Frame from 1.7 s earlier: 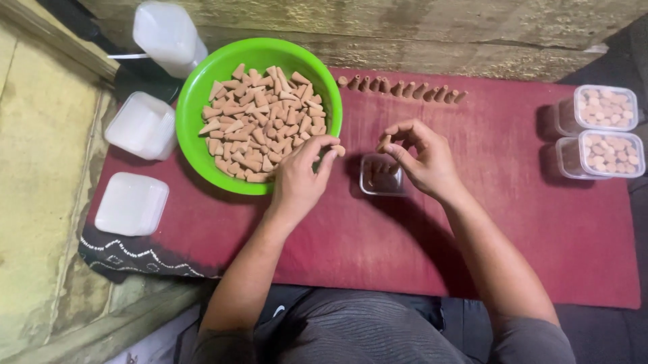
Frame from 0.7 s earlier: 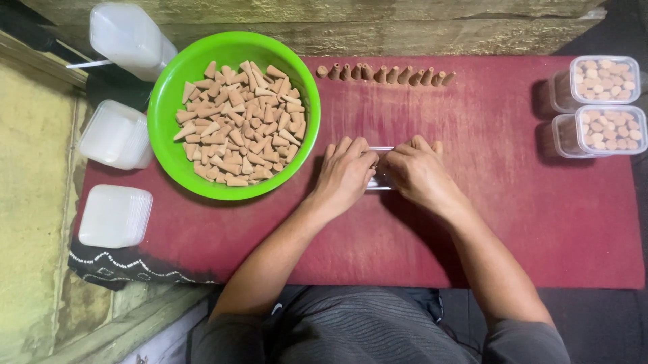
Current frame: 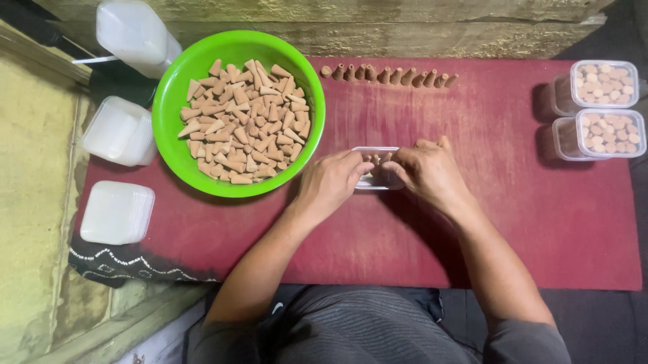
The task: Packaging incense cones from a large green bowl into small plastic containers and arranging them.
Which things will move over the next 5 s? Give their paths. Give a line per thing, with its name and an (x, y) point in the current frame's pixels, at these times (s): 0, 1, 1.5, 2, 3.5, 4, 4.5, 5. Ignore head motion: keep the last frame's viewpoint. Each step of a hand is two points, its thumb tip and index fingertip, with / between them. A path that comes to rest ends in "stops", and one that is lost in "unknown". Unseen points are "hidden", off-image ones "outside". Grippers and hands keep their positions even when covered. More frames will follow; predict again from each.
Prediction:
tan incense cone: hidden hidden (256, 157) (273, 146) hidden hidden hidden hidden
left hand: (370, 167)/(357, 173) (224, 171)/(229, 166) (232, 173)/(230, 164) (232, 165)/(234, 152) (362, 173)/(361, 176) (359, 181)/(354, 182) (298, 187)/(296, 193) (212, 168)/(212, 163)
right hand: (390, 166)/(398, 167) (271, 153)/(275, 138) (266, 163)/(264, 155) (274, 150)/(270, 142) (365, 188)/(366, 181) (370, 184)/(371, 179) (360, 167)/(372, 171) (256, 155)/(257, 147)

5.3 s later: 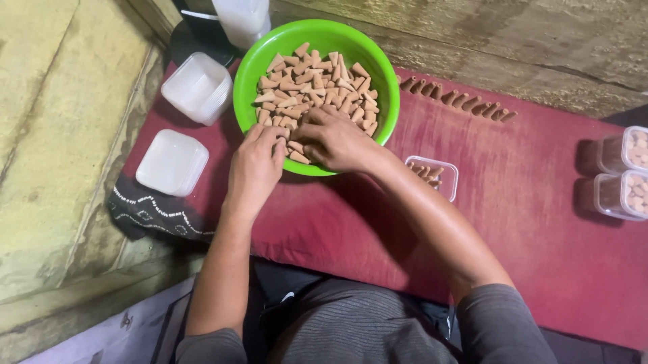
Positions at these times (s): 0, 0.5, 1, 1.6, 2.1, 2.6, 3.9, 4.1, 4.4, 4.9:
tan incense cone: hidden hidden (308, 118) (422, 185) hidden hidden hidden hidden hidden hidden
tan incense cone: hidden hidden (364, 102) (448, 183) hidden hidden hidden hidden hidden hidden
left hand: (280, 144)/(284, 135) (285, 136)/(281, 129) (316, 125)/(308, 116) (422, 185)/(426, 179) (427, 192)/(429, 187) (431, 193)/(429, 190) (425, 197)/(422, 191) (426, 196)/(421, 191) (419, 194)/(422, 185) (418, 197)/(423, 184)
right hand: (302, 152)/(303, 143) (348, 111)/(349, 104) (364, 113)/(366, 104) (451, 185)/(452, 179) (437, 198)/(440, 194) (454, 194)/(455, 193) (439, 211)/(446, 197) (440, 208)/(450, 197) (436, 208)/(445, 201) (434, 208)/(443, 201)

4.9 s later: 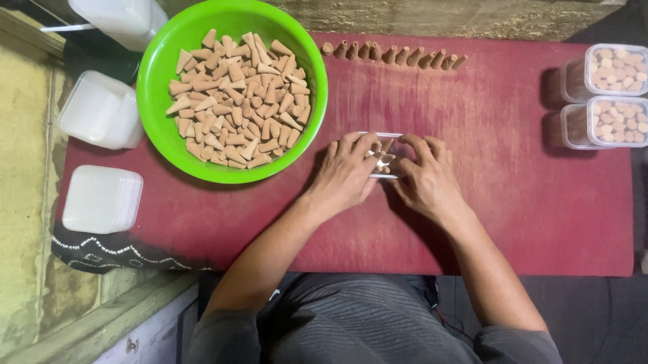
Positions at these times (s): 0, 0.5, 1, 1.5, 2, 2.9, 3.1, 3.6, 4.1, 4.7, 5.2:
tan incense cone: hidden hidden hidden hidden hidden (248, 137) (272, 133) (372, 147) (368, 146) (381, 152) hidden
tan incense cone: hidden hidden hidden hidden hidden (370, 111) (415, 127) hidden hidden hidden hidden
left hand: (373, 175)/(376, 160) (373, 181)/(374, 158) (340, 184)/(332, 183) (224, 149)/(227, 141) (234, 108)/(236, 88) (252, 142)/(249, 125) (274, 142)/(274, 125) (373, 156)/(375, 142) (369, 154)/(370, 139) (383, 160)/(383, 151) (404, 160)/(401, 156)
right hand: (394, 182)/(401, 172) (394, 184)/(401, 170) (404, 166)/(414, 170) (288, 111)/(281, 90) (278, 98)/(288, 85) (366, 118)/(365, 103) (411, 131)/(412, 118) (400, 144)/(406, 138) (397, 154)/(404, 146) (417, 141)/(417, 138) (420, 135)/(421, 134)

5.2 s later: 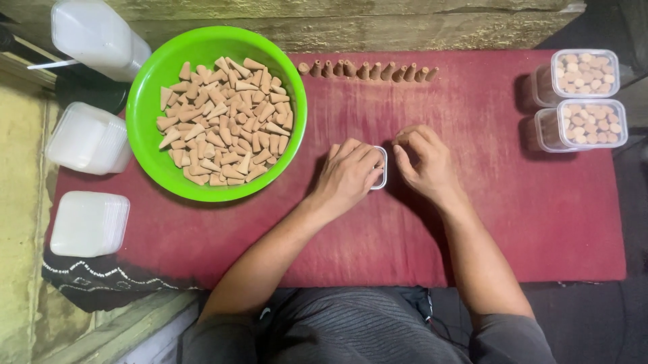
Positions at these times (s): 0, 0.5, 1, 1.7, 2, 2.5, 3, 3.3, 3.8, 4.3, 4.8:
left hand: (381, 172)/(377, 168) (381, 174)/(378, 171) (379, 165)/(376, 165) (280, 180)/(273, 169) (260, 191)/(249, 182) (195, 171)/(203, 172) (213, 151)/(220, 137) (222, 139)/(233, 139) (203, 133)/(200, 128) (174, 127)/(182, 122) (236, 158)/(237, 140)
right hand: (395, 147)/(396, 146) (393, 146)/(394, 146) (393, 147)/(395, 147) (355, 144)/(357, 146) (264, 134)/(270, 128) (237, 118)/(236, 106) (251, 107)/(242, 90) (249, 109)/(240, 91) (246, 107)/(240, 90) (243, 107)/(236, 91) (239, 109)/(233, 96)

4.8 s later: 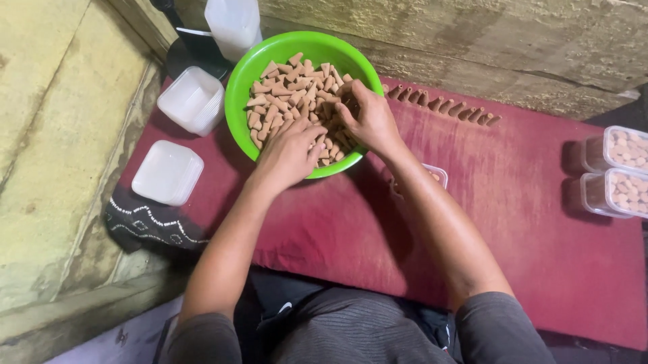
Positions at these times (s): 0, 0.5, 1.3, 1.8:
tan incense cone: (332, 99) (332, 100) (337, 94) (384, 134)
left hand: (323, 146)/(327, 132) (332, 157)/(339, 144) (327, 143)/(335, 129) (287, 143)/(287, 130)
right hand: (337, 106)/(337, 93) (338, 107)/(338, 93) (340, 100)/(341, 84) (388, 136)/(387, 125)

